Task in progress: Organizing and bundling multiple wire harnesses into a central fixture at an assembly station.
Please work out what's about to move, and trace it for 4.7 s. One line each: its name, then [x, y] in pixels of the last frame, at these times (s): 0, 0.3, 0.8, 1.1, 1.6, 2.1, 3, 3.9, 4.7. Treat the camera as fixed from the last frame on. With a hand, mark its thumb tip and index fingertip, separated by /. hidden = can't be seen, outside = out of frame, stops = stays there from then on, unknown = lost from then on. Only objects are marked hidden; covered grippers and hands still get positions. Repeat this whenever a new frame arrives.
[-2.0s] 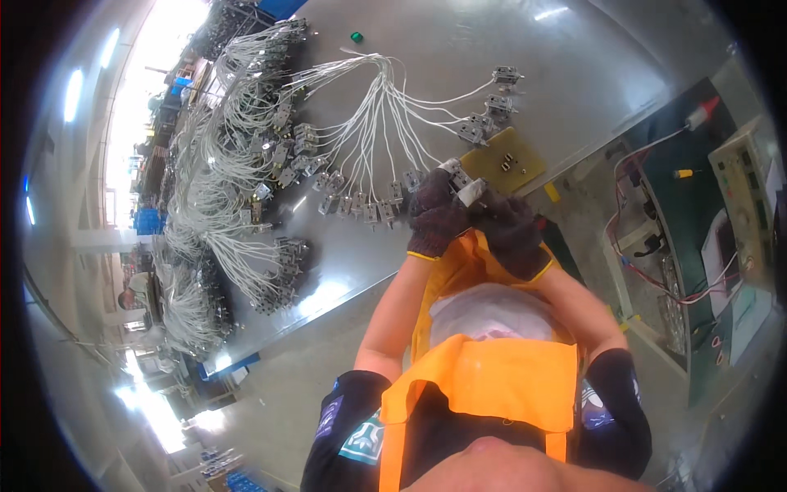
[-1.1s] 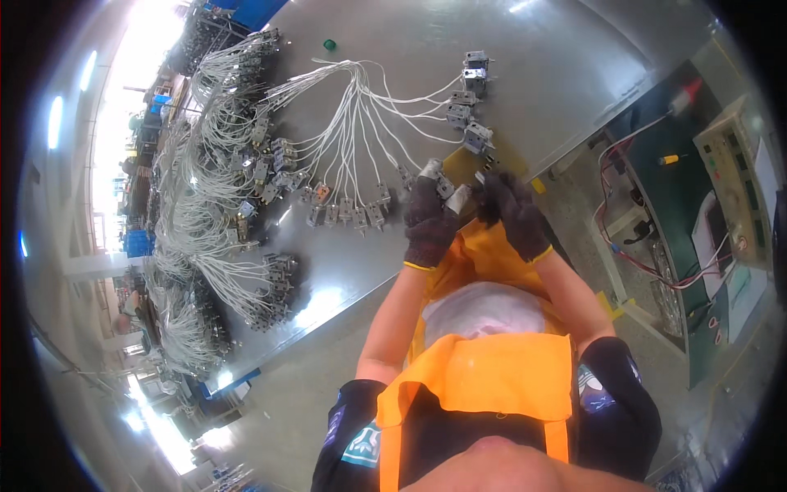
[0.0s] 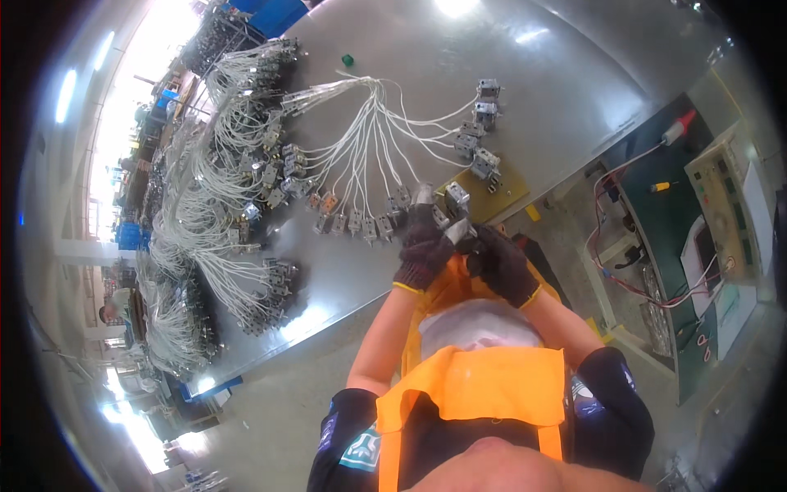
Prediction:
small metal tool: hidden hidden hidden hidden hidden [452, 244] hidden [500, 174] hidden
left hand: [456, 217]/[431, 190] [438, 219]/[426, 191] [463, 209]/[443, 179] [464, 204]/[447, 186] [473, 199]/[458, 180] [446, 185]/[420, 153] [456, 174]/[427, 161] [452, 209]/[437, 185] [466, 200]/[448, 189]
right hand: [474, 242]/[462, 236] [489, 176]/[479, 167] [486, 233]/[479, 225] [479, 229]/[474, 212] [474, 234]/[462, 223] [465, 240]/[454, 247] [461, 170]/[452, 163] [512, 171]/[499, 172] [471, 232]/[461, 220]

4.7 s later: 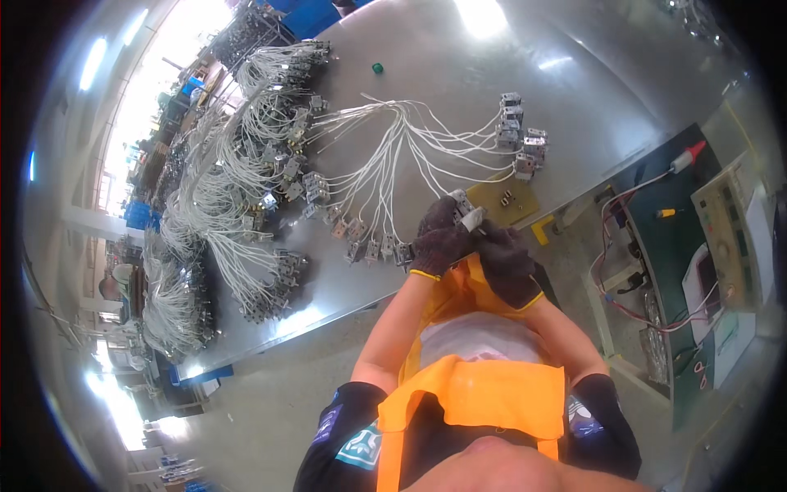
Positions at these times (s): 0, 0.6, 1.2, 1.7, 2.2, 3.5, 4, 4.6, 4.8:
small metal tool: hidden hidden hidden hidden hidden [427, 252] [423, 247] [411, 209] [407, 195]
left hand: [480, 213]/[464, 202] [469, 226]/[468, 203] [483, 219]/[469, 196] [483, 211]/[469, 193] [482, 211]/[463, 191] [412, 278]/[406, 232] [381, 256]/[396, 239] [433, 259]/[425, 238] [459, 269]/[446, 240]
right hand: [482, 244]/[473, 232] [486, 247]/[471, 244] [485, 242]/[482, 239] [484, 242]/[478, 225] [491, 260]/[484, 247] [437, 254]/[428, 245] [434, 250]/[424, 243] [391, 180]/[381, 173] [359, 192]/[361, 186]

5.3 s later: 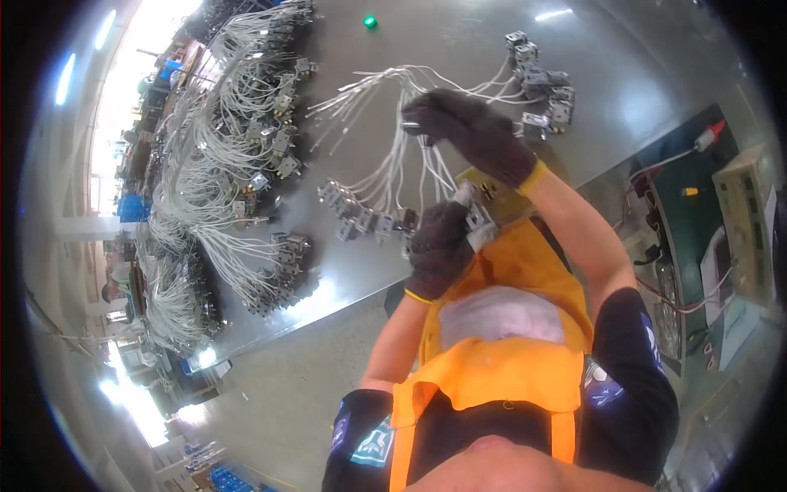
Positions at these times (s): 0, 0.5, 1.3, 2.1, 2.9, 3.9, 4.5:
small metal tool: [409, 125] [455, 162] [513, 217] [503, 213] [491, 202] hidden hidden
left hand: [487, 232]/[468, 195] [463, 228]/[458, 193] [487, 209]/[476, 171] [487, 193]/[472, 165] [479, 212]/[459, 168] [501, 194]/[481, 169] [507, 196]/[482, 165]
right hand: [425, 123]/[411, 119] [524, 156]/[510, 150] [521, 225]/[512, 213] [499, 225]/[497, 198] [513, 203]/[495, 197] [505, 222]/[502, 203] [507, 224]/[498, 213]

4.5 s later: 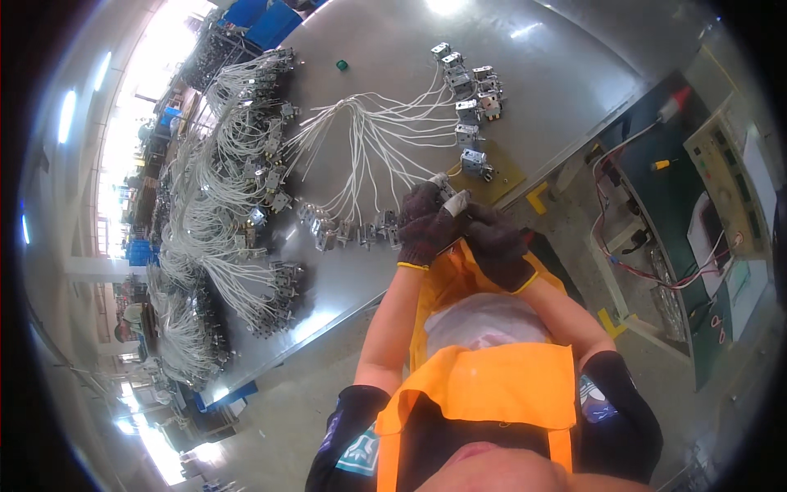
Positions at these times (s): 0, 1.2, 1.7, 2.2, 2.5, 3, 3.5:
tied bundle of white wires with metal switches: [375, 143] [384, 145] [378, 145] [379, 140] [377, 143] [383, 138] [392, 131]
left hand: [468, 204]/[443, 180] [449, 213]/[433, 185] [452, 211]/[438, 181] [462, 198]/[444, 180] [465, 197]/[448, 181] [468, 203]/[453, 184] [439, 213]/[420, 190]
right hand: [469, 228]/[459, 219] [495, 145]/[487, 138] [500, 214]/[493, 207] [472, 233]/[464, 221] [469, 222]/[463, 215] [476, 228]/[467, 218] [466, 219]/[452, 203]

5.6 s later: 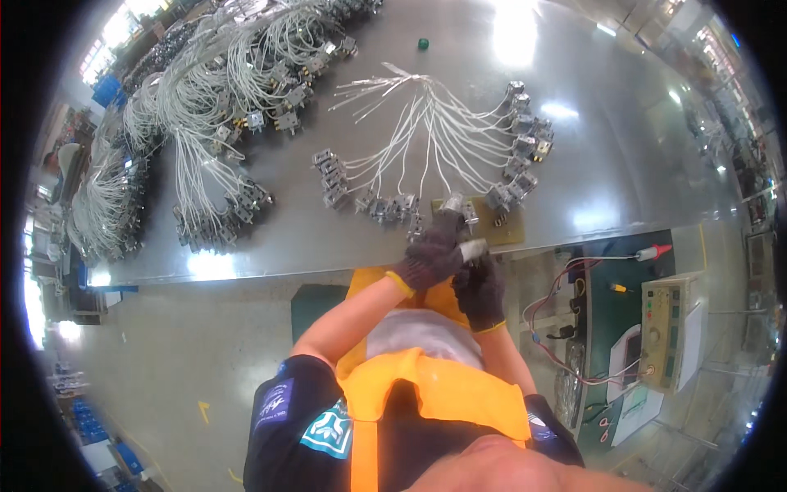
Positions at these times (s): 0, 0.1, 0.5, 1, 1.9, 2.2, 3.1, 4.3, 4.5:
tied bundle of white wires with metal switches: [432, 132] [427, 133] [423, 138] [416, 138] [398, 147] [407, 149] [420, 136] [438, 142] [437, 144]
small metal tool: hidden [463, 249] [447, 237] [433, 229] [425, 233] [435, 237] [463, 247] [502, 213] [482, 230]
left hand: [472, 248]/[458, 207] [456, 261]/[442, 194] [414, 232]/[420, 201] [400, 240]/[400, 211] [418, 258]/[416, 222] [428, 233]/[427, 199] [444, 237]/[447, 204] [449, 224]/[447, 195] [448, 227]/[446, 195]
right hand: [474, 260]/[466, 253] [465, 261]/[461, 251] [456, 244]/[449, 235] [440, 237]/[435, 226] [437, 240]/[430, 230] [489, 187]/[484, 182] [467, 258]/[463, 246] [511, 224]/[502, 213] [491, 238]/[487, 229]

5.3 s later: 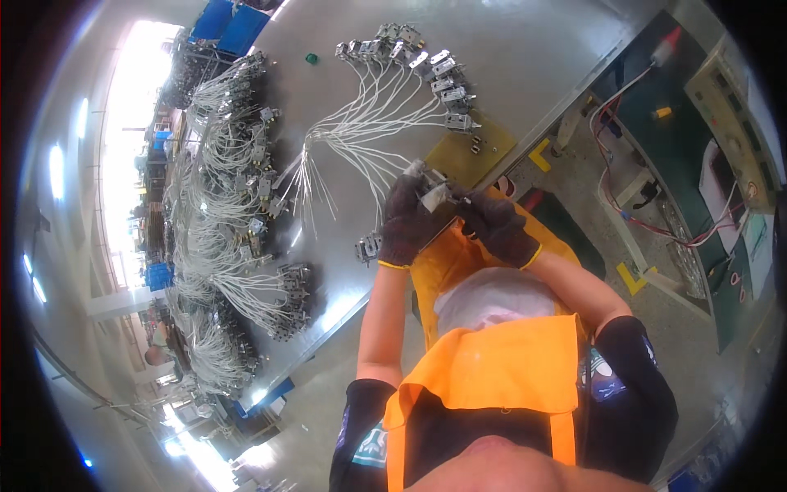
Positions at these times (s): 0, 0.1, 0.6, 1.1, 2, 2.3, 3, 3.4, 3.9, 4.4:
tied bundle of white wires with metal switches: [363, 137] [362, 135] [358, 133] [356, 132] [358, 133] [350, 134] [353, 131] [351, 136] [351, 135] [338, 153]
small metal tool: [465, 199] [459, 204] hidden hidden hidden hidden [463, 142] [466, 160] [469, 184] [472, 206]
left hand: [449, 201]/[426, 168] [448, 204]/[424, 169] [452, 189]/[436, 166] [449, 189]/[443, 164] [447, 183]/[422, 160] [453, 176]/[433, 161] [432, 183]/[413, 159] [450, 177]/[430, 157] [451, 170]/[434, 158] [419, 264]/[375, 214]
right hand: [460, 212]/[452, 193] [456, 218]/[448, 195] [454, 205]/[446, 189] [473, 190]/[463, 197] [462, 208]/[454, 195] [461, 200]/[447, 196] [472, 166]/[465, 152] [478, 201]/[472, 191] [467, 194]/[459, 196] [481, 204]/[468, 202]

